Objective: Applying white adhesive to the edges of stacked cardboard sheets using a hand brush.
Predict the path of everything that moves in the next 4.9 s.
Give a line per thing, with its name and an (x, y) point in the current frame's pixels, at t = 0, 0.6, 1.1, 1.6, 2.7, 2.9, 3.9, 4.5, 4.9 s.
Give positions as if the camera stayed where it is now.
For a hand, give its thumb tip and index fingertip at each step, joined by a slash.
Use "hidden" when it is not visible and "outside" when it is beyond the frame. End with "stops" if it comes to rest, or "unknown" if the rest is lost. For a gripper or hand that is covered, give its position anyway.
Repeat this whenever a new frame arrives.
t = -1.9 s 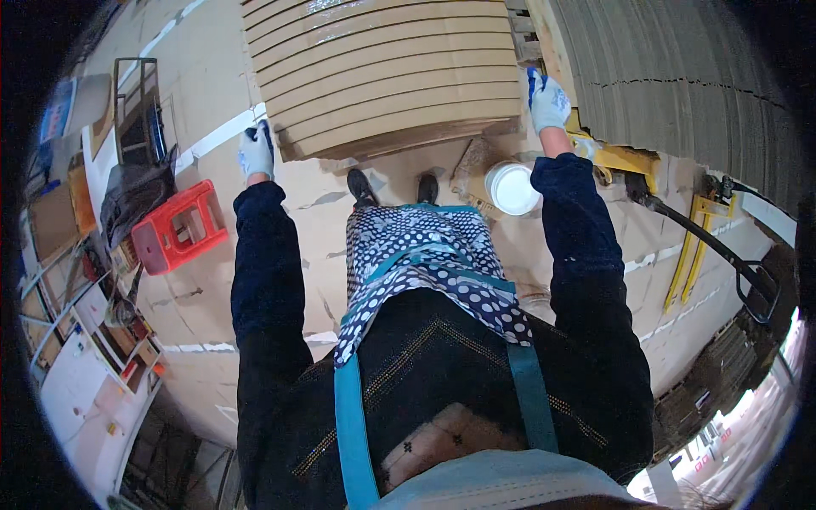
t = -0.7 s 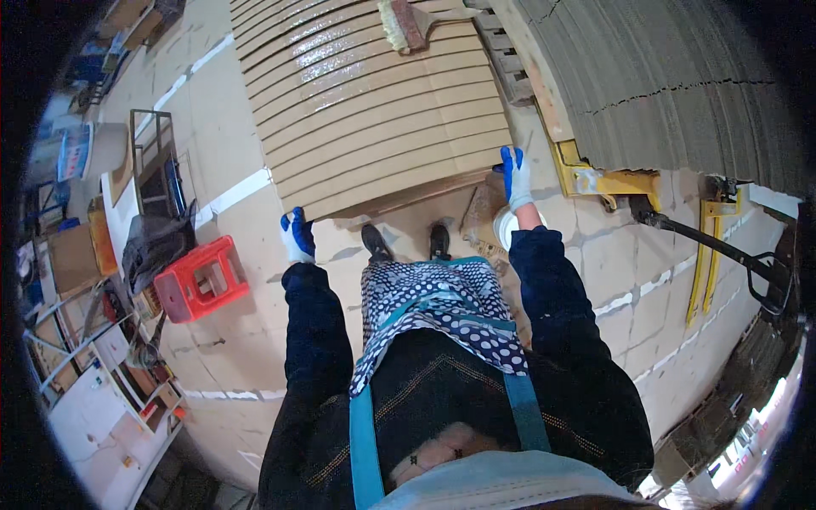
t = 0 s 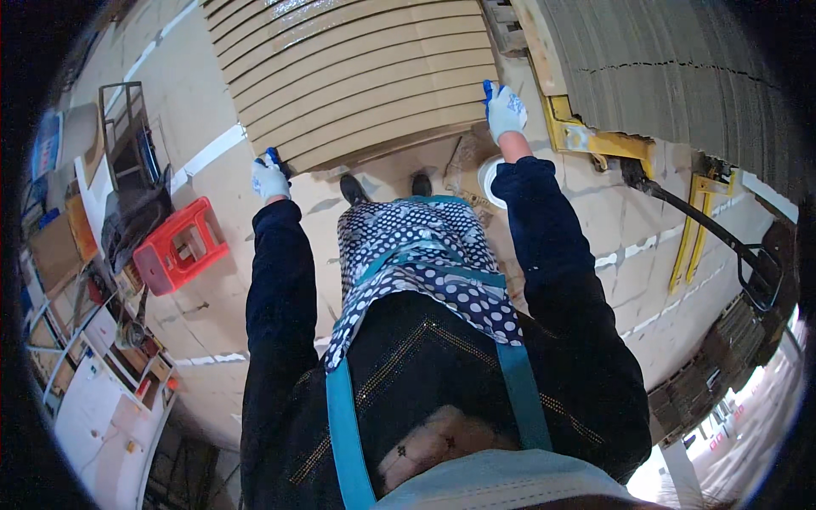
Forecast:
wide wooden-handled glue brush: outside outside outside outside (533, 162) (512, 187) (494, 183) (514, 202) (522, 208)
staggered stack of brown cardboard sheets: (357, 66) (359, 34) stops
left hand: (270, 148)/(273, 163) (253, 147)/(258, 160) (266, 114)/(268, 132) (274, 115)/(267, 135) (249, 116)/(250, 129) (251, 116)/(236, 118) (221, 107)/(211, 100) (211, 123)/(203, 105) (215, 120)/(211, 102)
right hand: (487, 83)/(498, 96) (492, 83)/(497, 96) outside outside (541, 165)/(543, 159) (525, 189)/(523, 184) (497, 177)/(498, 181) (518, 207)/(519, 204) (530, 213)/(527, 209)

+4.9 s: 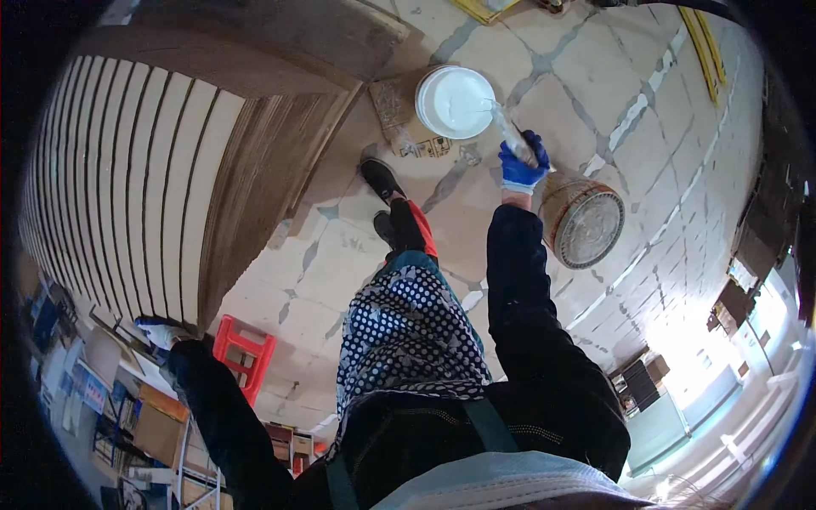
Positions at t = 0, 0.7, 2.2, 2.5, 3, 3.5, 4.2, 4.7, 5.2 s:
wide wooden-handled glue brush: (515, 139) (524, 132) (166, 315) (40, 218) (46, 290) (98, 313) (75, 314) (183, 331) (196, 334)
left hand: (158, 321)/(141, 314) (156, 320)/(147, 323) (151, 297)/(168, 303) (153, 301)/(167, 308) (154, 307)/(169, 314) (154, 310)/(169, 315) (155, 308)/(171, 314) (155, 299)/(170, 304) (155, 298)/(168, 304)
right hand: (529, 142)/(521, 138) (533, 125)/(516, 114) (156, 295)/(163, 282) unknown

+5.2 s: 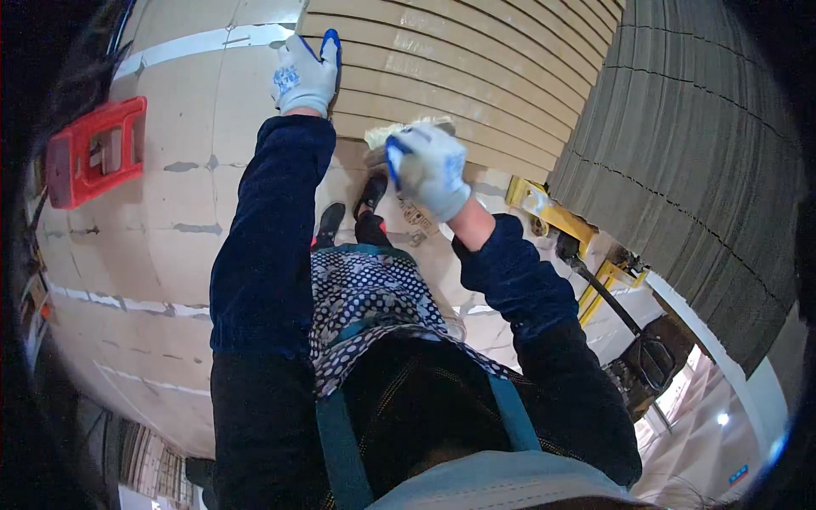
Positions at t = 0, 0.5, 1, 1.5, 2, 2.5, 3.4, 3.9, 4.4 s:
wide wooden-handled glue brush: (411, 144) (415, 152) (452, 170) (418, 178) (508, 137) (501, 188) outside outside (575, 15)
left hand: (335, 36)/(301, 45) (337, 37)/(302, 47) (335, 36)/(302, 51) (332, 37)/(299, 50) (328, 33)/(298, 44) (318, 37)/(289, 45) (317, 43)/(285, 51) stops
right hand: (397, 161)/(396, 140) (408, 159)/(406, 144) (450, 168)/(452, 159) (406, 175)/(411, 161) (516, 142)/(519, 132) (515, 180)/(506, 180) outside outside outside

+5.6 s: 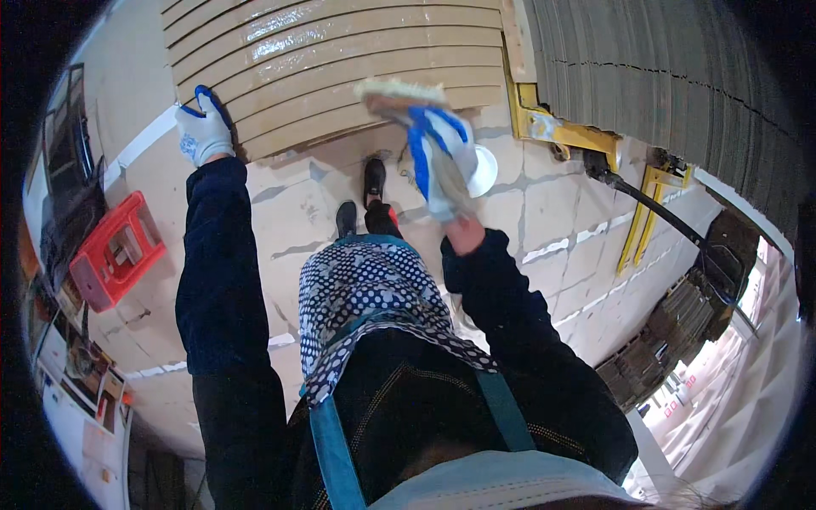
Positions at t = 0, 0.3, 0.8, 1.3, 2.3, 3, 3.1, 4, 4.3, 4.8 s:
wide wooden-handled glue brush: (413, 120) (354, 177) (400, 114) (347, 156) (249, 228) (470, 49) stops
staggered stack of brown cardboard sheets: (334, 51) (334, 51) (334, 51) (334, 51) (334, 51) (321, 61) (320, 60) (312, 61) (317, 63) (315, 48)
left hand: (205, 89)/(194, 111) (206, 87)/(190, 106) (209, 88)/(192, 108) (206, 91)/(193, 110) (180, 127)/(171, 147) (188, 168)/(195, 180) (188, 158)/(197, 167) (192, 173)/(191, 170) (182, 165)/(185, 175) (186, 183)/(189, 185)
right hand: (412, 139)/(418, 123) (358, 179)/(358, 162) (423, 122)/(426, 93) (353, 171)/(353, 146) (310, 188)/(295, 179) (485, 72)/(506, 67) (482, 75)/(492, 71) (487, 76)/(494, 77) (485, 76)/(488, 86) (508, 91)/(496, 109)

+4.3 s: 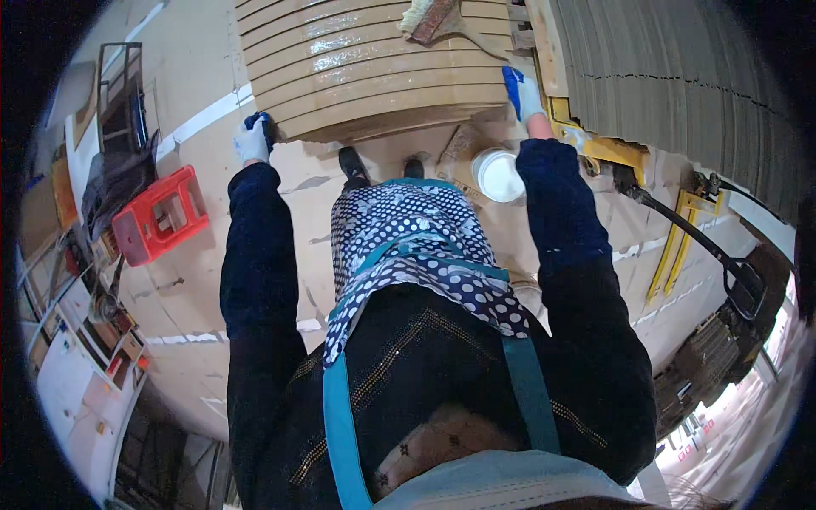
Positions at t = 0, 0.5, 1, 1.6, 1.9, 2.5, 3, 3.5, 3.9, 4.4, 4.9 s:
staggered stack of brown cardboard sheets: (377, 51) (377, 40) (372, 45) (373, 44) (373, 43) (371, 49) (368, 49) (373, 47) (368, 43) (369, 41) (369, 36)
left hand: (259, 115)/(260, 124) (263, 124)/(263, 131) (262, 119)/(264, 129) (259, 115)/(252, 127) (265, 122)/(272, 140) (263, 130)/(262, 130) (265, 124)/(262, 137) (253, 96)/(249, 96) (262, 99)/(254, 89) (248, 99)/(244, 92) (255, 73)/(254, 76)
right hand: (504, 69)/(510, 81) (520, 78)/(513, 93) (500, 77)/(508, 86) (505, 72)/(515, 82) (496, 82)/(505, 97) (497, 86)/(501, 87) (492, 78)/(501, 90) (515, 47)/(520, 61) (492, 55)/(503, 53) (496, 49)/(503, 47) (495, 25)/(509, 28)

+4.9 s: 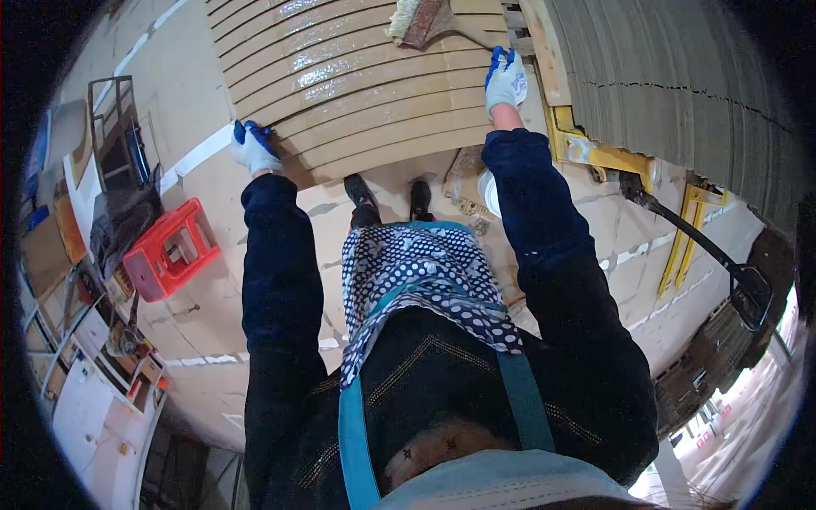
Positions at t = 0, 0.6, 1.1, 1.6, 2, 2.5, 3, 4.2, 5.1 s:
left hand: (251, 122)/(250, 126) (253, 122)/(254, 118) (250, 163)/(260, 168) (263, 182)/(263, 177) (270, 169)/(263, 179) (273, 165)/(268, 180) (274, 174)/(278, 184) (271, 165)/(270, 175) (259, 124)/(255, 132)
right hand: (495, 52)/(509, 52) (501, 52)/(510, 56) (511, 95)/(520, 105) (512, 112)/(507, 115) (495, 111)/(505, 116) (494, 107)/(503, 118) (495, 126)/(508, 129) (496, 109)/(505, 118) (522, 75)/(521, 85)

